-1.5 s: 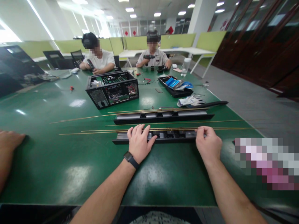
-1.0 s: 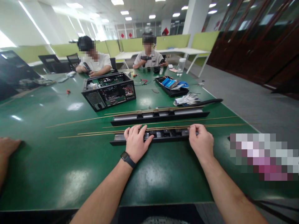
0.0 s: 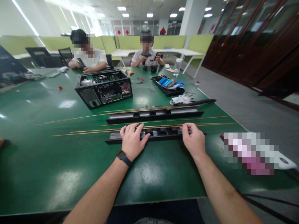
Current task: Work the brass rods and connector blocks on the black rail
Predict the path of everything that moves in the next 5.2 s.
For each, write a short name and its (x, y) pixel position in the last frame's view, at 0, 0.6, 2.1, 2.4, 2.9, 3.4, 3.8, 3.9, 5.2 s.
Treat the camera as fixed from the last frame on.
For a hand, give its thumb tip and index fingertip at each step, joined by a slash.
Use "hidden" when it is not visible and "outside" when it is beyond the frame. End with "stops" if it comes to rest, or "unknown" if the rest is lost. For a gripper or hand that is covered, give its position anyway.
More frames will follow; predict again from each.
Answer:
long thin brass rod: (152, 127) (158, 127) (165, 127) (168, 127) (171, 126) (173, 126) (175, 126) (175, 126) (177, 126)
right hand: (184, 125)/(183, 126) (188, 124)/(187, 125) (186, 125)/(185, 126) (188, 124)/(187, 125) (189, 124)/(188, 125) (188, 124)/(187, 125) (189, 124)/(188, 125) (186, 125)/(185, 126) (190, 124)/(189, 125)

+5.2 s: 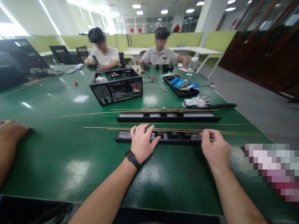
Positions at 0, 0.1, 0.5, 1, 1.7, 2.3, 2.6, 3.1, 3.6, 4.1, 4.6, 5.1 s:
long thin brass rod: (191, 131) (190, 131) (186, 130) (189, 131) (190, 131) (193, 131) (194, 131) (194, 132) (190, 131) (187, 131) (185, 131) (184, 131)
right hand: (206, 130)/(204, 132) (204, 130)/(203, 132) (199, 131)/(198, 132) (204, 131)/(202, 132) (196, 132)/(196, 132) (205, 131)/(204, 132) (207, 131)/(206, 132) (207, 131)/(206, 132) (200, 131)/(200, 132) (198, 131)/(198, 132) stops

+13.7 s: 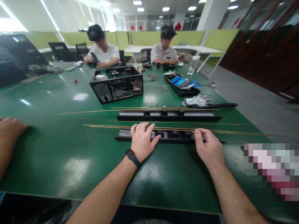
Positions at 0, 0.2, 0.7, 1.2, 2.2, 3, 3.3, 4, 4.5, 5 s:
right hand: (198, 131)/(195, 131) (199, 131)/(196, 130) (206, 130)/(203, 131) (204, 130)/(202, 131) (204, 130)/(201, 131) (195, 132)/(194, 131) (198, 131)/(195, 131) (195, 132)/(193, 131) (204, 130)/(200, 131) (202, 130)/(200, 130)

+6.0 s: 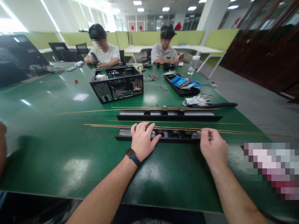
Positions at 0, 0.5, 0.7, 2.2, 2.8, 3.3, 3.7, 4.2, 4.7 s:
right hand: (204, 130)/(201, 130) (202, 130)/(198, 130) (206, 130)/(202, 131) (202, 130)/(200, 130) (194, 132)/(193, 130) (203, 130)/(200, 130) (198, 131)/(196, 130) (204, 130)/(201, 130) (209, 130)/(205, 131)

